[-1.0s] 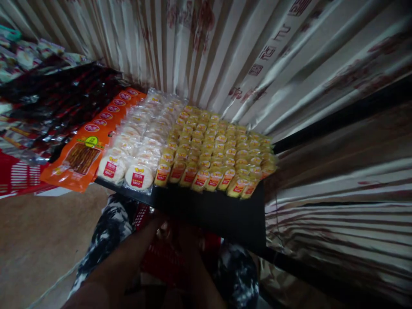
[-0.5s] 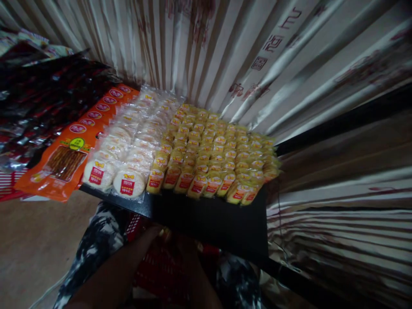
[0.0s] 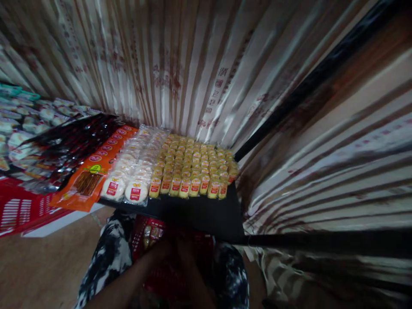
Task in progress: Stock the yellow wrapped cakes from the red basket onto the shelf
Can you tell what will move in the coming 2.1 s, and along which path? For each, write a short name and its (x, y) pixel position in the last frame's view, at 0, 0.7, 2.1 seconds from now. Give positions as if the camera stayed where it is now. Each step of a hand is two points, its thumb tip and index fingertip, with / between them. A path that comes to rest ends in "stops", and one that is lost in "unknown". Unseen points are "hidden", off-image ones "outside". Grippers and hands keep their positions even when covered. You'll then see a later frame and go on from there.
yellow wrapped cake with red label: hidden (184, 253) (241, 197)
left hand: (181, 242)/(180, 241) (187, 268)/(183, 258) (241, 199)/(243, 191)
right hand: (176, 232)/(171, 233) (188, 260)/(182, 250) (235, 219)/(242, 205)

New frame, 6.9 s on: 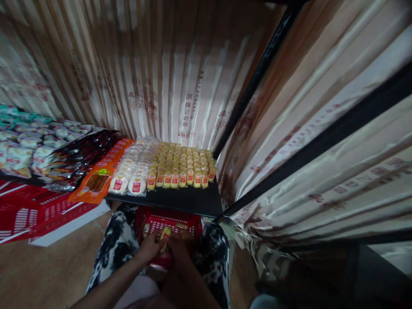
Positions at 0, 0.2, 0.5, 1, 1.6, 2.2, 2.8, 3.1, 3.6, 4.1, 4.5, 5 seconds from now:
yellow wrapped cake with red label: (165, 235) (168, 232) (172, 229) (190, 210) (212, 188) (219, 178) (214, 176) (213, 175) stops
left hand: (161, 241)/(163, 234) (163, 235)/(163, 235) (169, 231)/(168, 232) (186, 212)/(187, 209) (208, 191)/(209, 188) (216, 181)/(217, 176) (213, 186)/(219, 183) (210, 189)/(215, 184) stops

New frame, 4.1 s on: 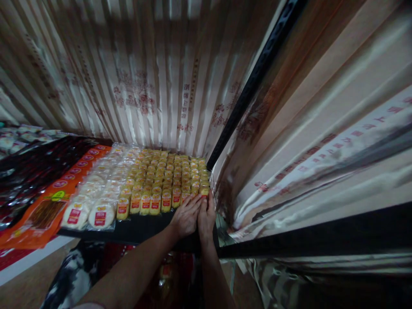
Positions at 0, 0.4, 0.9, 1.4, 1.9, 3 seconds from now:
yellow wrapped cake with red label: (205, 192) (204, 190) (203, 190) (202, 189) (203, 190) (206, 201)
left hand: (200, 217)/(206, 202) (199, 216)/(207, 202) (200, 217)/(207, 207) (200, 216)/(206, 206) (199, 217)/(206, 206) (202, 224)/(208, 216)
right hand: (205, 199)/(208, 191) (207, 194)/(210, 187) (206, 193)/(208, 184) (206, 192)/(207, 184) (206, 193)/(210, 186) (211, 216)/(211, 203)

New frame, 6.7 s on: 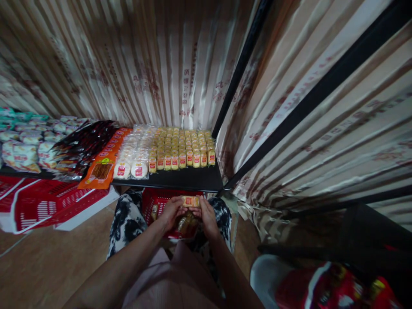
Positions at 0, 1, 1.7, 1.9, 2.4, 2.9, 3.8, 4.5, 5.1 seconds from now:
yellow wrapped cake with red label: (212, 158) (212, 158) (212, 158) (212, 158) (212, 158) (214, 159) (215, 163) (196, 176) (202, 177)
yellow wrapped cake with red label: (191, 202) (202, 180) (204, 167) (204, 163) (204, 163) (205, 165) (206, 164) stops
left hand: (184, 200)/(183, 197) (197, 187)/(195, 183) (202, 170)/(206, 168) (203, 173)/(207, 168) (204, 171)/(209, 167) (203, 177)/(210, 169) (205, 175)/(210, 168) (195, 173)/(191, 174) (201, 184)/(200, 183)
right hand: (200, 196)/(195, 197) (205, 184)/(207, 179) (208, 170)/(210, 165) (208, 169)/(208, 165) (210, 166)/(209, 164) (213, 165)/(211, 158) (213, 168)/(218, 162) (203, 181)/(206, 172) (203, 178)/(207, 174)

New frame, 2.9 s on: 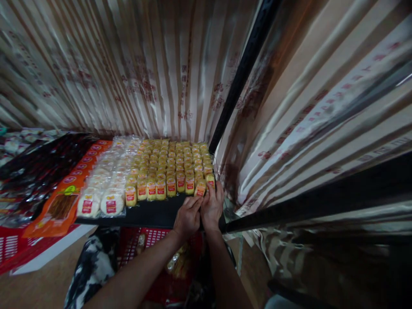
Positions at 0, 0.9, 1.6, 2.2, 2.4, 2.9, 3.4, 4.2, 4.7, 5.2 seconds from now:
yellow wrapped cake with red label: (210, 183) (212, 191) (186, 215) (194, 214) (196, 211) (197, 198) (214, 181) (211, 174) stops
left hand: (197, 212)/(205, 199) (198, 212)/(206, 201) (182, 217)/(179, 213) (192, 229)/(191, 226) (192, 216)/(191, 207) (196, 195)/(195, 189) (214, 184)/(215, 180) (210, 178)/(210, 170) (201, 206)/(209, 198) (198, 207)/(206, 195)
right hand: (209, 195)/(207, 183) (209, 201)/(216, 190) (194, 228)/(199, 212) (195, 222)/(200, 210) (199, 218)/(202, 206) (208, 207)/(207, 196) (214, 201)/(217, 187) (208, 197)/(210, 183) (212, 197)/(212, 185) (211, 183)/(217, 176)

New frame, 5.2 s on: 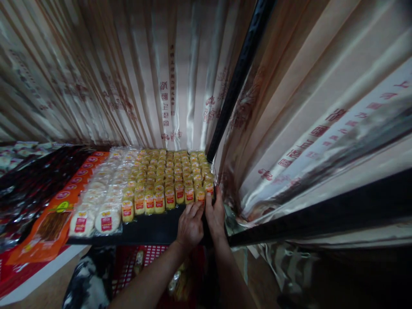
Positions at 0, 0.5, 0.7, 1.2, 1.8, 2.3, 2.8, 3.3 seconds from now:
left hand: (198, 220)/(205, 206) (199, 218)/(205, 210) (199, 218)/(205, 212) (202, 222)/(205, 218) (164, 292)/(170, 278) (147, 281)/(149, 280) (147, 281)/(151, 283) (148, 271)/(151, 270)
right hand: (209, 193)/(216, 185) (206, 185)/(210, 178) (208, 187)/(211, 179) (213, 207)/(216, 197) (166, 270)/(163, 265) (156, 289)/(151, 294) (154, 289)/(150, 291) (155, 280)/(151, 277)

